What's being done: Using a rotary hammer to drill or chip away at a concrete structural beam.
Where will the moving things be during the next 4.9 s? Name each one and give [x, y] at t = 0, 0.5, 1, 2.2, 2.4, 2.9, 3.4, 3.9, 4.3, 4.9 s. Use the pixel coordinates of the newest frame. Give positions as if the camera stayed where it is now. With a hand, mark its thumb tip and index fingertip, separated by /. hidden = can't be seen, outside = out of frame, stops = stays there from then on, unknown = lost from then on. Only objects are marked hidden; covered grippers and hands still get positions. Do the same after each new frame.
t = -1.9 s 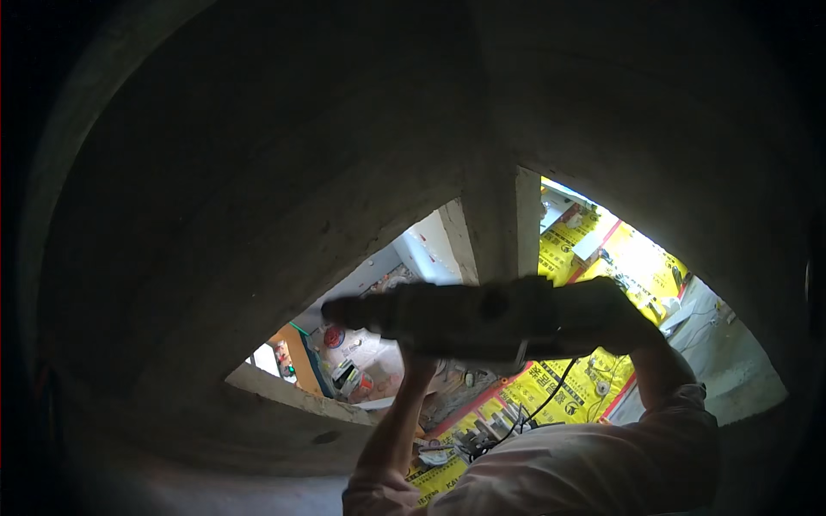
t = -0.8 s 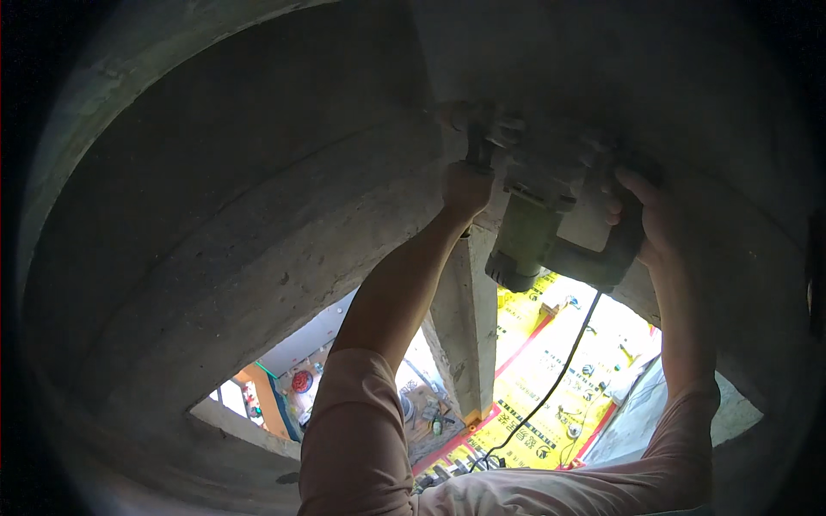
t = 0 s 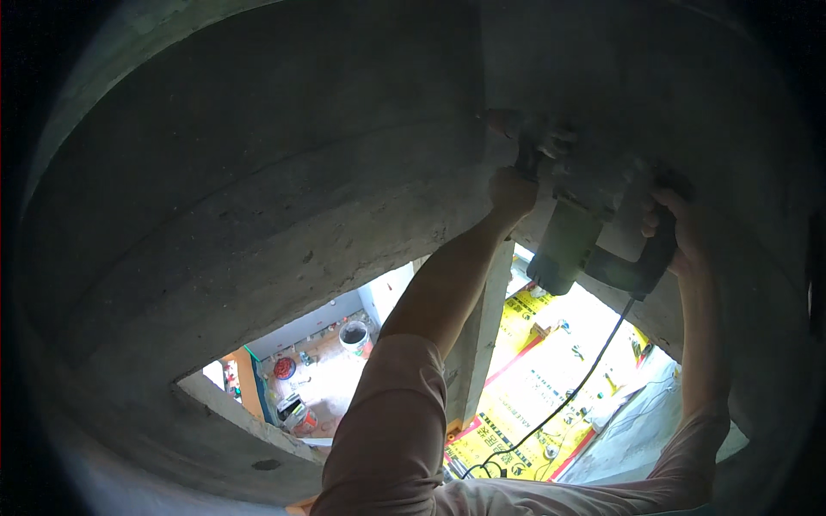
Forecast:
green and grey corded rotary hammer: [583, 200] [588, 194] [589, 192] [566, 195] [556, 192] [551, 184] [566, 202] [512, 257] [463, 279] [490, 258]
left hand: [533, 178]/[523, 183] [534, 173]/[527, 181] [538, 168]/[532, 177] [528, 165]/[523, 172] [523, 158]/[520, 163] [515, 165]/[509, 166] [523, 175]/[517, 183] [466, 225]/[459, 207] [386, 232]/[394, 218] [441, 221]/[440, 216]
right hand: [655, 189]/[651, 189] [652, 182]/[648, 179] [652, 179]/[648, 177] [624, 186]/[622, 182] [616, 177]/[612, 178] [604, 171]/[602, 176] [628, 196]/[621, 196] [603, 322]/[603, 308] [538, 350]/[534, 339] [557, 319]/[555, 305]

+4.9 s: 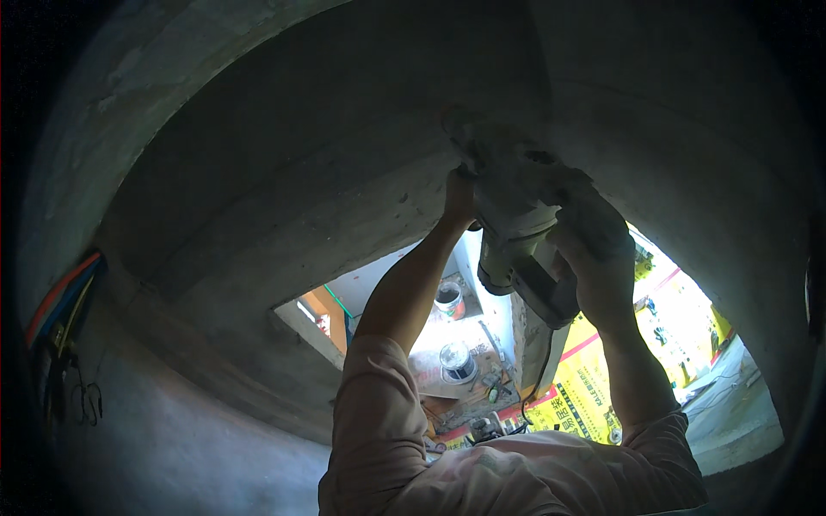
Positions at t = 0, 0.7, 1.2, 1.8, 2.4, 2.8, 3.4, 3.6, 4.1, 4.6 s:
green and grey corded rotary hammer: [519, 196] [510, 196] [518, 188] [520, 180] [528, 158] [534, 154] [494, 150] [501, 153] [518, 220] [398, 247]
left hand: [488, 172]/[490, 169] [483, 181]/[475, 181] [488, 168]/[484, 172] [498, 167]/[498, 163] [507, 143]/[507, 143] [508, 143]/[506, 138] [481, 140]/[484, 143] [485, 145]/[488, 151] [487, 200]/[489, 190] [393, 221]/[410, 211]
right hand: [559, 237]/[557, 225] [533, 216]/[536, 198] [545, 200]/[547, 203] [526, 192]/[531, 205] [545, 181]/[546, 182] [563, 192]/[577, 154] [502, 160]/[508, 162] [506, 166]/[514, 174] [525, 306]/[528, 264] [384, 341]/[388, 304]

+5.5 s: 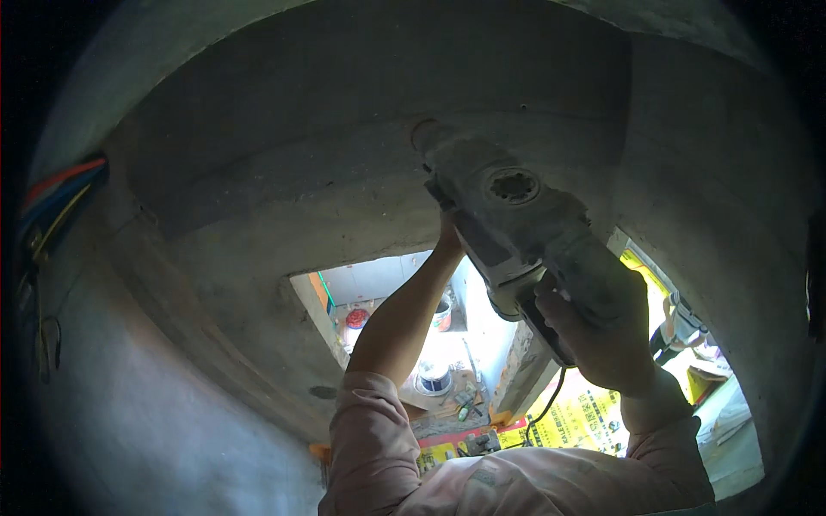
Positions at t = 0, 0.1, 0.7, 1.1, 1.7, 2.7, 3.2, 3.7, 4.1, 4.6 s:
green and grey corded rotary hammer: [510, 219] [504, 215] [525, 183] [527, 182] [503, 172] [483, 172] [476, 172] [468, 219] [516, 336] [527, 424]
left hand: [453, 189]/[478, 177] [452, 190]/[474, 177] [487, 169]/[498, 155] [492, 172]/[509, 159] [474, 161]/[498, 149] [460, 148]/[483, 138] [451, 150]/[470, 140] unknown
right hand: [536, 300]/[545, 269] [532, 298]/[539, 270] [550, 265]/[595, 194] [552, 252]/[562, 209] [508, 245]/[504, 205] [464, 212]/[480, 202] [467, 198]/[482, 194] [493, 265]/[514, 248] [549, 413]/[548, 383] [536, 422]/[524, 401]

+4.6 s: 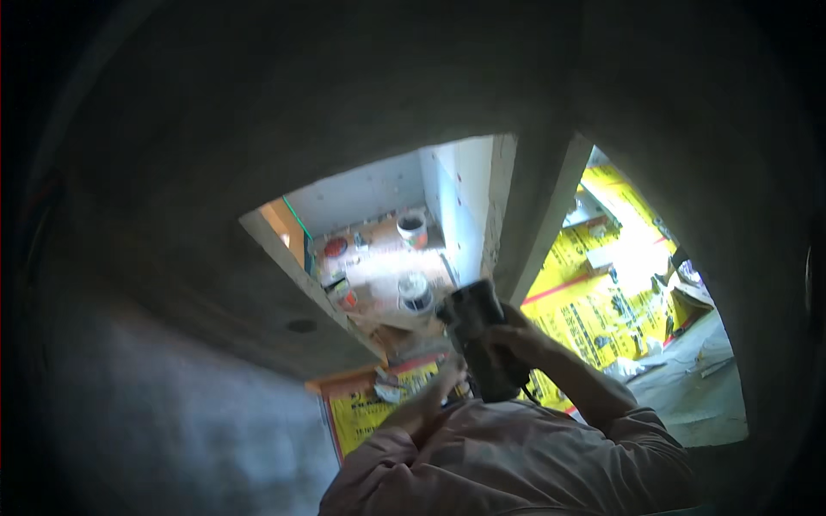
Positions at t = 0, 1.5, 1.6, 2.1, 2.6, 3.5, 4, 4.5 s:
green and grey corded rotary hammer: [479, 338] [496, 334] [488, 338] [416, 352] [381, 365] [371, 368] stops
left hand: [491, 339]/[487, 338] [516, 323]/[507, 323] [508, 325]/[500, 325] [437, 358]/[433, 349] [381, 368]/[387, 357] [353, 380]/[354, 375] [360, 374]/[358, 370] [366, 362]/[360, 364]
right hand: [487, 336]/[476, 313] [527, 367]/[528, 368] [542, 368]/[542, 370] [536, 423]/[536, 427] [507, 440]/[509, 442] [495, 426]/[497, 428] [478, 411]/[478, 413] [492, 425]/[497, 420]

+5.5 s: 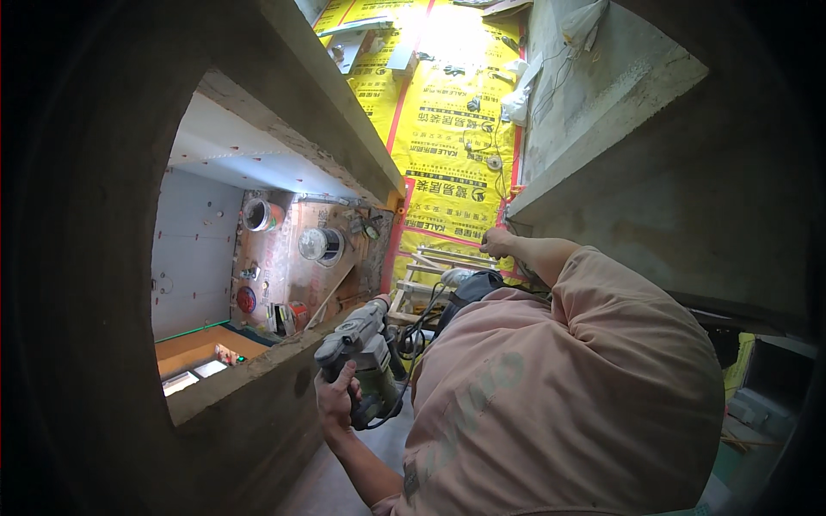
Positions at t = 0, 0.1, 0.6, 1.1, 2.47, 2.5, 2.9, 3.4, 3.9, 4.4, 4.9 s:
green and grey corded rotary hammer: [361, 355] [360, 353] [368, 366] [325, 267] [123, 82] [123, 84] [120, 82] [120, 63] [129, 56] [127, 27] [120, 44]
left hand: [351, 361]/[351, 367] [350, 359]/[350, 366] [364, 357]/[361, 362] [331, 319]/[320, 313] [65, 151]/[65, 144] [65, 150]/[64, 143] [61, 153]/[61, 153] unknown
right hand: [481, 251]/[486, 251] [479, 250]/[484, 250] [456, 260]/[459, 262] [353, 275]/[341, 270] [158, 29]/[180, 11] [159, 26]/[181, 10] [162, 19]/[183, 4] outside outside outside outside

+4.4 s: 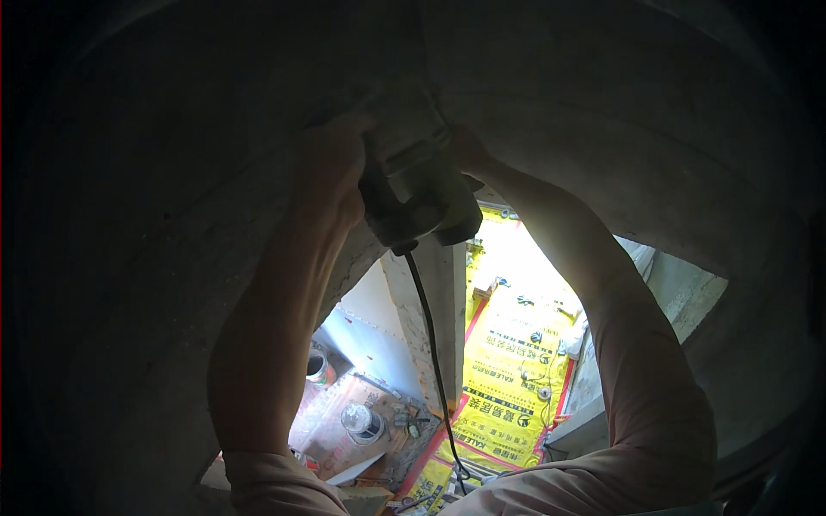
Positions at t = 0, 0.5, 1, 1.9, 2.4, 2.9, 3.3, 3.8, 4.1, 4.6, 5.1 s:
green and grey corded rotary hammer: [407, 148] [398, 157] [399, 161] [408, 152] [409, 147] [393, 156] [456, 231] [542, 230] [533, 218] [533, 219] [535, 212]
left hand: [367, 120]/[371, 128] [361, 138]/[363, 149] [372, 148]/[371, 149] [369, 133]/[373, 138] [370, 136]/[371, 140] [358, 141]/[358, 146] [475, 270]/[460, 251] [583, 291]/[568, 289] [571, 270]/[553, 257] [582, 264]/[563, 248] [576, 257]/[565, 250]
right hand: [427, 150]/[437, 144] [422, 149]/[434, 149] [426, 145]/[437, 147] [435, 140]/[444, 140] [439, 141]/[443, 141] [431, 148]/[441, 149] [473, 192]/[480, 183] [544, 195]/[546, 189] [534, 184]/[537, 178] [532, 185]/[539, 178] [526, 183]/[534, 179]

